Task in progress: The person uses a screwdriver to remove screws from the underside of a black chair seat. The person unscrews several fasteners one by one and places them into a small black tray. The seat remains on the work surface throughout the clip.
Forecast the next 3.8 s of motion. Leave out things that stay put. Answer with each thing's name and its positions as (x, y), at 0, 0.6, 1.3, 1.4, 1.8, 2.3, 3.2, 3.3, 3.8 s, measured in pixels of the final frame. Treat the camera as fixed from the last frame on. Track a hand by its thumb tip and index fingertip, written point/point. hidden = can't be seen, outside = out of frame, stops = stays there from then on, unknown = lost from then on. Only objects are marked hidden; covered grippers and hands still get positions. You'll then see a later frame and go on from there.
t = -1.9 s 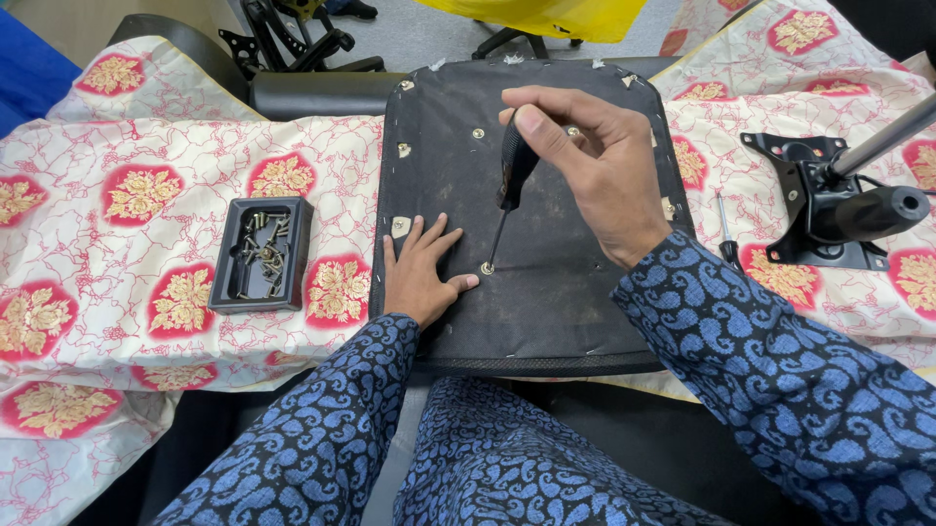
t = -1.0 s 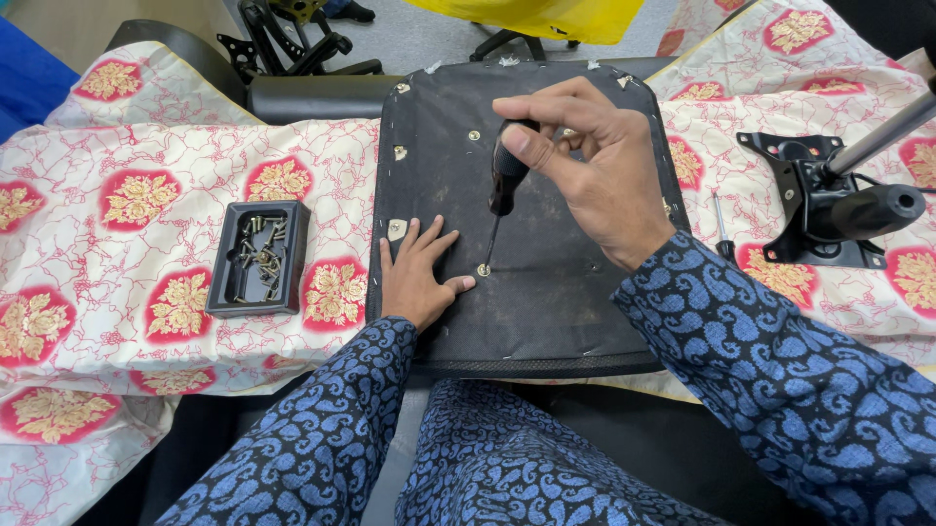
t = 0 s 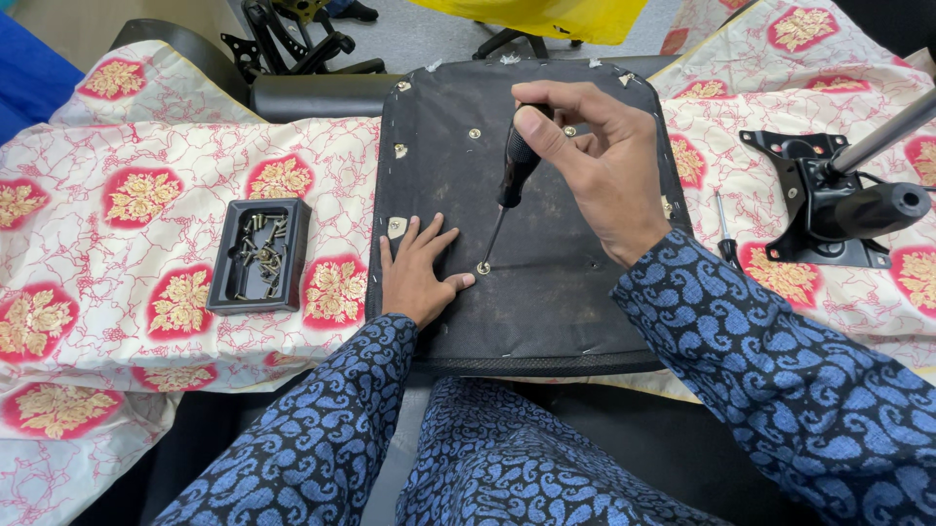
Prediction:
right hand: (523, 122)/(518, 96) (542, 116)/(509, 93) (531, 110)/(512, 87) (533, 108)/(517, 91) (521, 120)/(509, 90) (520, 116)/(515, 78) (540, 104)/(519, 82) (522, 105)/(516, 84) (534, 104)/(519, 78)

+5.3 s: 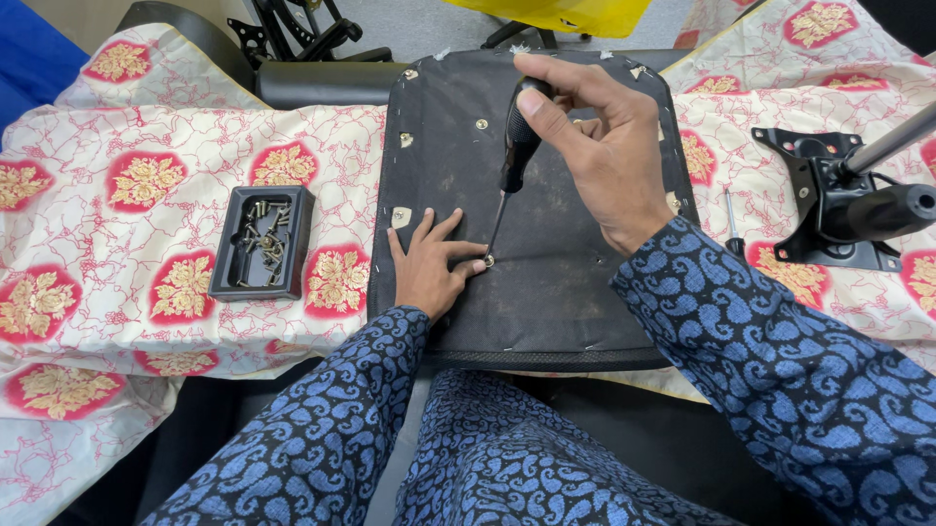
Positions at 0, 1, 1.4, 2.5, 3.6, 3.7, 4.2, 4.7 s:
right hand: (525, 103)/(520, 62) (508, 138)/(512, 97) (556, 96)/(532, 79) (549, 110)/(533, 79) (541, 111)/(539, 78) (543, 112)/(539, 79) (529, 115)/(528, 86) (534, 116)/(523, 92)

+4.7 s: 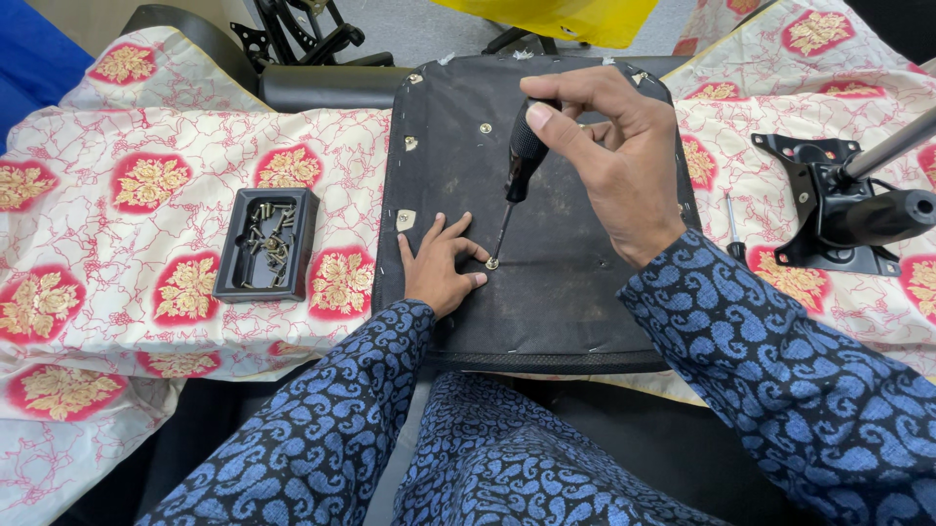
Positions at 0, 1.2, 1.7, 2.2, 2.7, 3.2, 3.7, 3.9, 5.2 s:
right hand: (537, 119)/(527, 94) (538, 118)/(533, 82) (539, 115)/(535, 79) (534, 122)/(535, 89) (545, 116)/(544, 85) (548, 113)/(539, 84) (551, 113)/(539, 84) (536, 120)/(535, 94) (563, 106)/(547, 70)

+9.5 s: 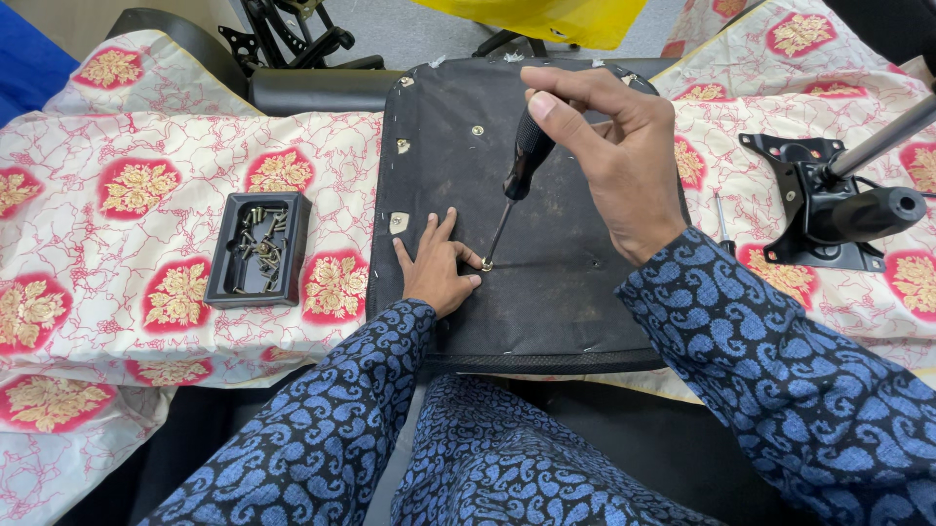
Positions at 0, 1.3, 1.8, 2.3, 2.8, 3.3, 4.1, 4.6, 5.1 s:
right hand: (539, 109)/(527, 78) (539, 107)/(537, 74) (546, 112)/(541, 81) (542, 104)/(539, 77) (532, 109)/(528, 76) (530, 119)/(533, 87) (560, 114)/(541, 81) stops

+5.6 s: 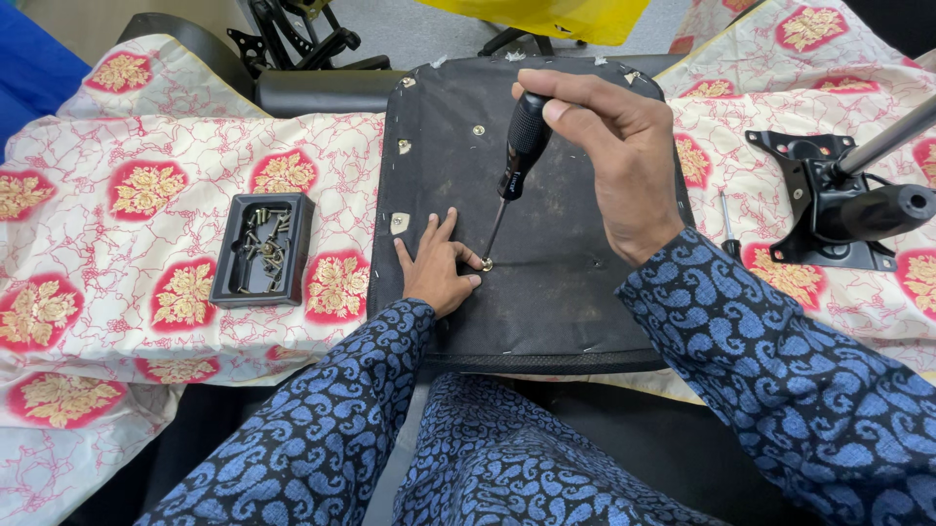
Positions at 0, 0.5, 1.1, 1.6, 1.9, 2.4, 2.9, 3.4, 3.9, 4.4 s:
right hand: (550, 115)/(532, 83) (551, 111)/(535, 83) (547, 117)/(531, 94) (558, 109)/(533, 90) (534, 111)/(529, 79) (534, 109)/(528, 75) (525, 118)/(524, 72) (531, 111)/(527, 72) stops

